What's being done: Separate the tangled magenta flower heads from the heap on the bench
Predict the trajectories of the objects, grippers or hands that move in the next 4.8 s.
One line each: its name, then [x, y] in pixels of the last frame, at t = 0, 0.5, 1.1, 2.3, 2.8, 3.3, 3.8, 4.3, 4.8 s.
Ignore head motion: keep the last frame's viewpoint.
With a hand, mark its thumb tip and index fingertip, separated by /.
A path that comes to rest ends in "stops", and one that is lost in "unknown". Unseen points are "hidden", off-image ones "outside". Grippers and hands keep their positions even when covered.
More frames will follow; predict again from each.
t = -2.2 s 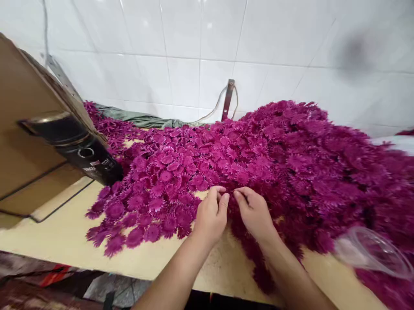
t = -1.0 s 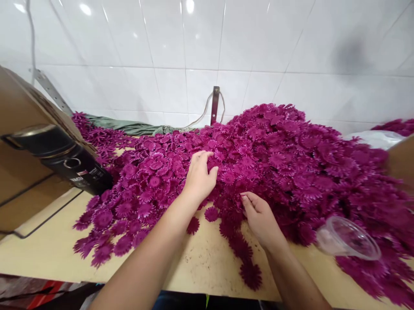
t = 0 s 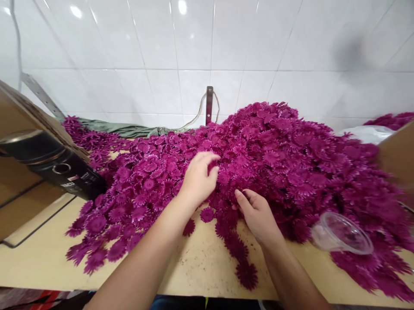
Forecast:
magenta flower head: hidden [230, 189] [236, 195] [234, 199] [203, 159] hidden hidden hidden hidden
magenta flower head: hidden hidden hidden hidden hidden [244, 197] [230, 201] [221, 184] hidden
left hand: [215, 168]/[221, 161] [224, 181]/[225, 184] [232, 195]/[237, 189] [229, 196]/[229, 203] [205, 165]/[203, 154] [250, 202]/[245, 205] [234, 193]/[234, 196] [213, 168]/[212, 175] [199, 153]/[201, 158]
right hand: [233, 190]/[235, 202] [227, 195]/[228, 200] [235, 194]/[234, 194] [237, 198]/[240, 209] [254, 200]/[256, 210] [245, 203]/[245, 213] [231, 209]/[234, 220] [242, 201]/[242, 211] [234, 205]/[231, 208]

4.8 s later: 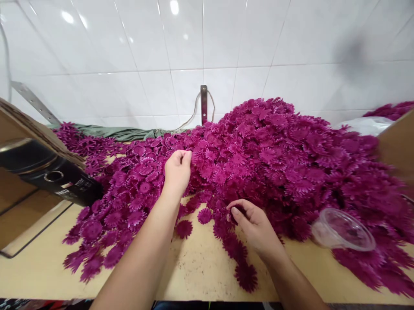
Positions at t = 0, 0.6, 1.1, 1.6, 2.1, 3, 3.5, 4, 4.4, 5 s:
magenta flower head: hidden [236, 202] [229, 200] [220, 201] [217, 200] [211, 200] [240, 152] hidden hidden hidden
left hand: [193, 153]/[196, 158] [241, 208]/[242, 202] [227, 202]/[231, 202] [217, 194]/[213, 208] [214, 201]/[218, 198] [213, 200]/[208, 209] [203, 196]/[195, 208] [209, 200]/[204, 208] [206, 205]/[202, 208] [208, 205]/[200, 215]
right hand: [230, 204]/[228, 208] [237, 189]/[242, 205] [234, 205]/[231, 194] [222, 204]/[221, 199] [223, 199]/[221, 204] [210, 203]/[213, 205] [232, 159]/[234, 148] [211, 195]/[210, 202] [240, 152]/[242, 143] [208, 196]/[210, 200]

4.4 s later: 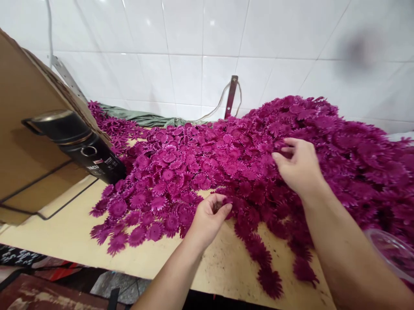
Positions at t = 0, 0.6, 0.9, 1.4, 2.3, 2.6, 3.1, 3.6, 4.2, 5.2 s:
left hand: [236, 204]/[228, 207] [239, 205]/[227, 214] [237, 205]/[229, 208] [240, 202]/[226, 214] [237, 202]/[231, 215] [245, 209]/[232, 217] [234, 197]/[226, 207] [241, 204]/[229, 211] [235, 193]/[228, 208] [241, 190]/[229, 204]
right hand: [273, 154]/[278, 144] [237, 196]/[237, 199] [272, 160]/[276, 152] [238, 201]/[237, 206] [235, 207]/[234, 208] [256, 180]/[251, 186] [230, 204]/[230, 203] [246, 182]/[244, 190] [234, 206]/[231, 209] [242, 198]/[241, 197]

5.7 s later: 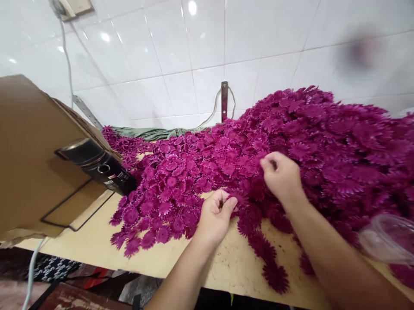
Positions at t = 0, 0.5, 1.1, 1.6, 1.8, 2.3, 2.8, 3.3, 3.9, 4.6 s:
magenta flower head: hidden [237, 197] [232, 208] [229, 185] [230, 181] hidden hidden hidden hidden hidden
left hand: [238, 197]/[231, 207] [239, 199]/[234, 201] [237, 194]/[224, 209] [228, 185]/[217, 201] [225, 183]/[219, 198] [222, 191]/[216, 202] [235, 195]/[233, 206] [232, 190]/[230, 202] [226, 194]/[233, 187] [214, 181]/[215, 185]
right hand: [262, 163]/[261, 169] [241, 198]/[240, 194] [237, 202]/[236, 204] [233, 180]/[233, 182] [229, 177]/[228, 178] [238, 168]/[238, 170] [243, 198]/[236, 194] [254, 206]/[257, 224] [270, 199]/[269, 202] [251, 202]/[254, 209]

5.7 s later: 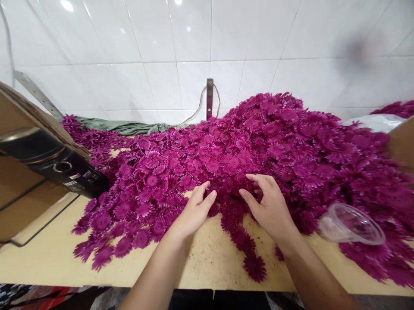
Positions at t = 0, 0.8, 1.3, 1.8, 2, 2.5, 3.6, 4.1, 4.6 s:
left hand: [216, 191]/[215, 183] [224, 202]/[226, 200] [221, 202]/[220, 197] [223, 200]/[216, 205] [222, 196]/[214, 208] [215, 201]/[210, 203] [214, 199]/[209, 201] [221, 193]/[212, 208] [222, 198]/[215, 201]
right hand: [242, 188]/[244, 177] [228, 195]/[220, 195] [247, 180]/[241, 168] [221, 206]/[224, 199] [219, 205]/[219, 205] [257, 167]/[260, 159] [260, 167]/[261, 161] [220, 197]/[221, 203] [247, 171]/[247, 165]

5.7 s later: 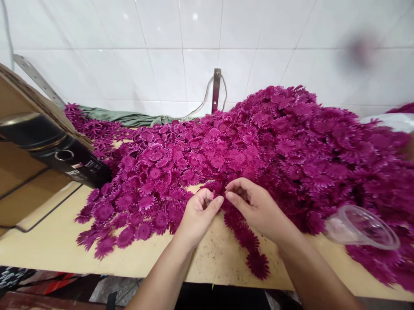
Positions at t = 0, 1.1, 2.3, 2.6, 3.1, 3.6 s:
magenta flower head: hidden hidden [238, 199] [239, 195] [241, 196] [251, 189]
left hand: [226, 197]/[211, 207] [233, 194]/[229, 193] [235, 195]/[235, 194] [235, 195]/[237, 190] [240, 197]/[242, 201] [244, 189]/[246, 194]
right hand: [232, 193]/[230, 193] [219, 207]/[225, 208] [237, 202]/[237, 189] [240, 194]/[243, 192] [241, 191]/[242, 186] [254, 188]/[256, 180]

